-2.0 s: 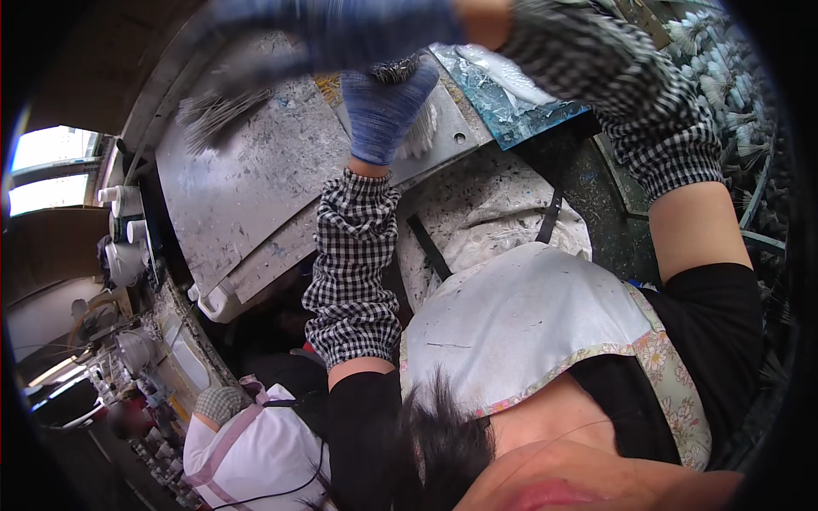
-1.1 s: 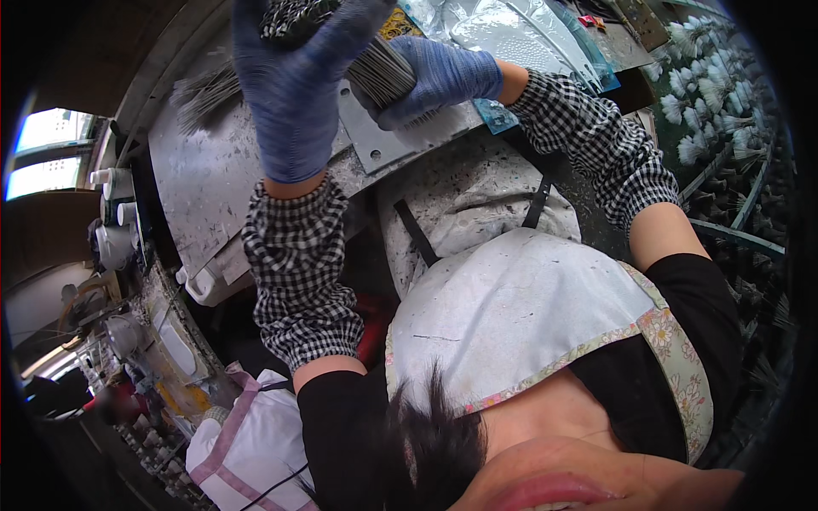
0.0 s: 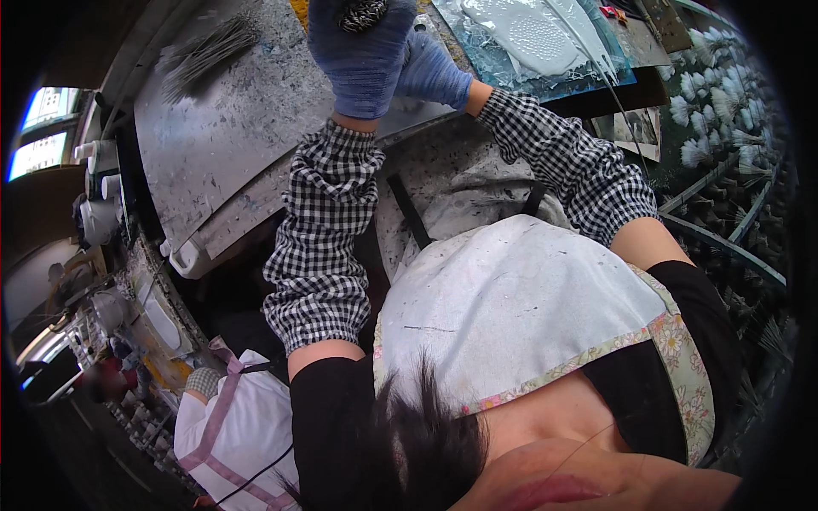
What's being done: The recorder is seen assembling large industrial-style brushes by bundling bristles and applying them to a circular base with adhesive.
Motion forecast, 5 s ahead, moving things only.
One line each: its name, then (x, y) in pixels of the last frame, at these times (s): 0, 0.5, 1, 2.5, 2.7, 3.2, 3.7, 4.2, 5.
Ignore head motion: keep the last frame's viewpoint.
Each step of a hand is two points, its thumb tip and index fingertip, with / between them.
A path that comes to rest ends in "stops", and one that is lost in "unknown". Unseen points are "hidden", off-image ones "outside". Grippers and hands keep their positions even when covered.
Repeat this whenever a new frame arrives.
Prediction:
bundle of thin wire brushes: (373, 28) (401, 61) (442, 41) (538, 30) (538, 30) (535, 30) (537, 32) (538, 36) (332, 71)
left hand: outside (419, 8)/outside outside outside outside outside outside unknown
right hand: (363, 90)/(365, 45) (366, 84)/(366, 53) (412, 82)/(410, 56) (518, 9)/(527, 4) (520, 6)/(528, 1) (514, 4)/(523, 1) (513, 9)/(523, 4) (512, 27)/(521, 4) outside

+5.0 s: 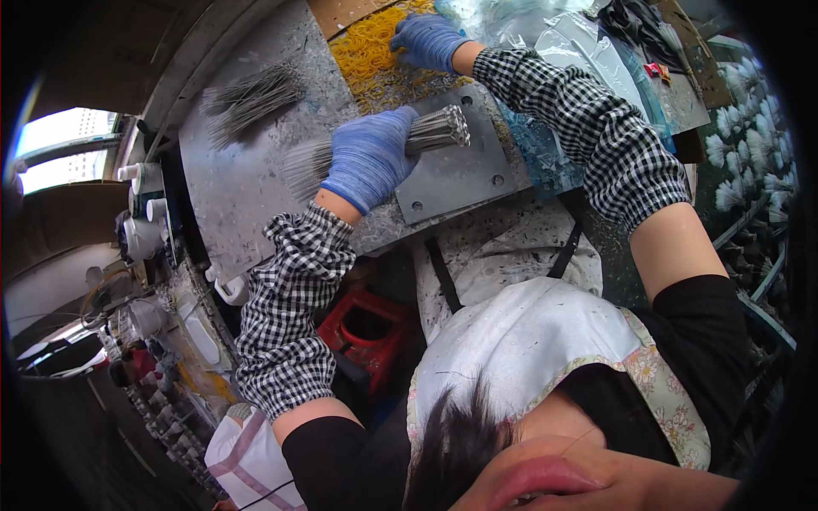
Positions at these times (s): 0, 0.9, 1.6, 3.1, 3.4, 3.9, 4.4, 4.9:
bundle of thin wire brushes: (381, 147) (334, 146) (375, 133) (400, 161) (384, 169) (326, 204) (321, 216) (319, 176)
yellow rubber band: hidden (355, 55) hidden hidden hidden hidden (281, 271) (241, 153)
left hand: (411, 145)/(405, 126) (371, 102)/(363, 91) (411, 157)/(400, 149) (401, 170)/(420, 141) (383, 176)/(401, 150) (288, 239)/(305, 199) (282, 251)/(295, 200) (359, 175)/(308, 149)
right hand: (403, 53)/(398, 48) (376, 64)/(345, 32) (365, 120)/(313, 90) (535, 147)/(529, 126) (523, 162)/(513, 145) (491, 187)/(481, 174) (489, 193)/(479, 179) (410, 191)/(405, 154)

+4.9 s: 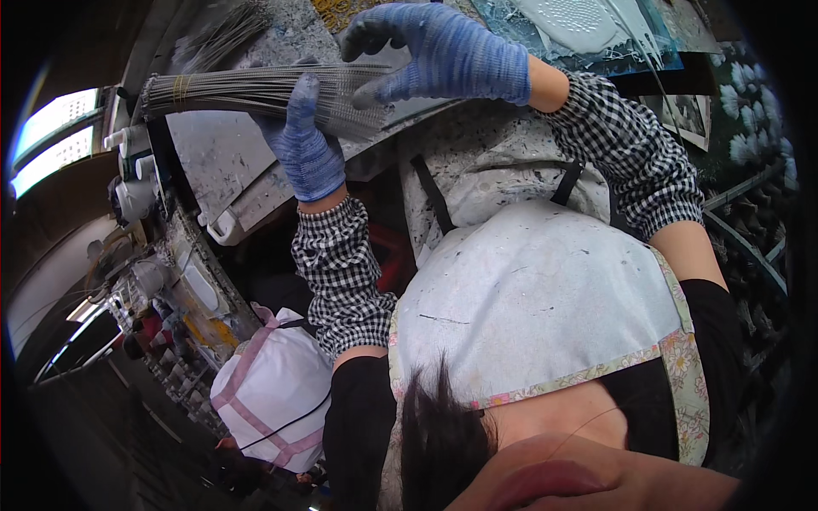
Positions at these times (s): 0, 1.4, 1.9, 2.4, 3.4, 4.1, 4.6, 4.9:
bundle of thin wire brushes: (268, 95) (288, 75) (309, 90) (303, 105) (342, 46) (393, 27) (470, 17) (551, 21)
yellow rubber band: (180, 91) (187, 62) (229, 111) (217, 114) outside hidden hidden hidden
left hand: (310, 84)/(257, 71) (347, 81)/(267, 43) (258, 111)/(281, 73) (288, 105)/(292, 66) (380, 54)/(355, 28) (409, 2)/outside outside outside
right hand: (366, 91)/(358, 52) (418, 104)/(417, 104) (634, 173)/(632, 166) (583, 119)/(575, 99) (447, 83)/(431, 70) (474, 53)/(464, 42) (501, 17)/(504, 7) outside

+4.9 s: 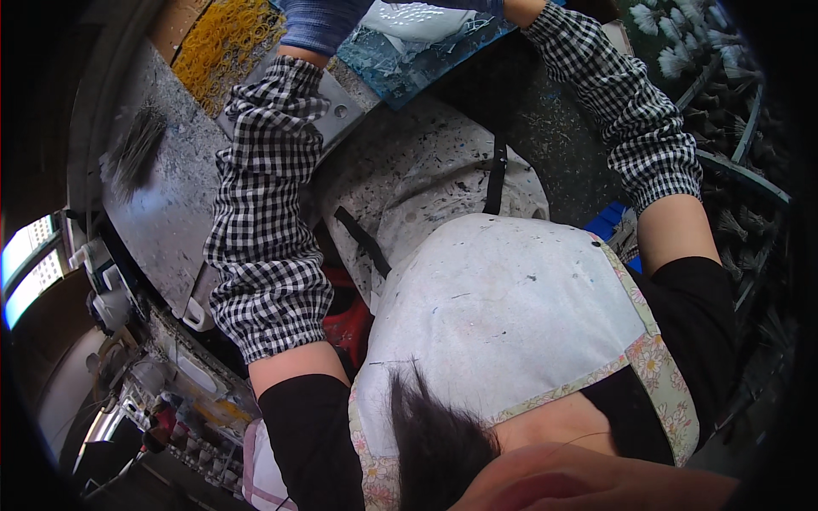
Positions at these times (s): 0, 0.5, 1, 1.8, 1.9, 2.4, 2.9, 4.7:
bundle of thin wire brushes: (415, 10) (412, 5) (412, 2) outside outside (201, 121) (81, 187) hidden
yellow rubber band: hidden hidden hidden hidden outside (226, 81) (46, 211) hidden
left hand: outside outside outside outside outside (204, 126)/(189, 107) (45, 198)/(51, 196) (158, 146)/(147, 118)
right hand: outside (407, 3)/outside outside (405, 4)/outside (400, 12)/(402, 5) (202, 9)/(193, 6) (49, 123)/(48, 122) (151, 51)/(143, 46)

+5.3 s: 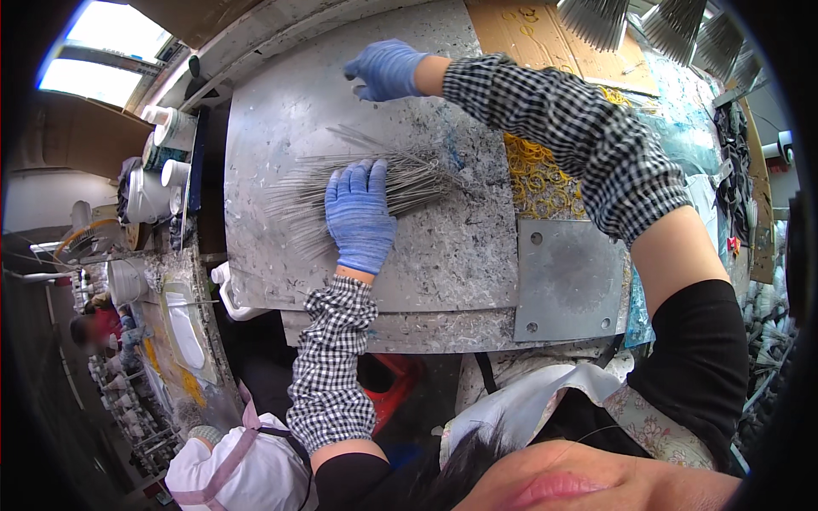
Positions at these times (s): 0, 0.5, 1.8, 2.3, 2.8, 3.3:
loose pile of thin wire brushes: (364, 194) (345, 190) (350, 218) (362, 225) (353, 254) (356, 251)
left hand: (383, 205)/(383, 159) (388, 202)/(387, 164) (407, 264)/(403, 234) (426, 266)/(418, 239) (423, 253)/(422, 231) (409, 253)/(409, 221)
right hand: (370, 75)/(364, 69) (330, 29)/(331, 27) (422, 283)/(391, 244) (443, 297)/(423, 260) (446, 281)/(423, 247) (457, 250)/(443, 228)

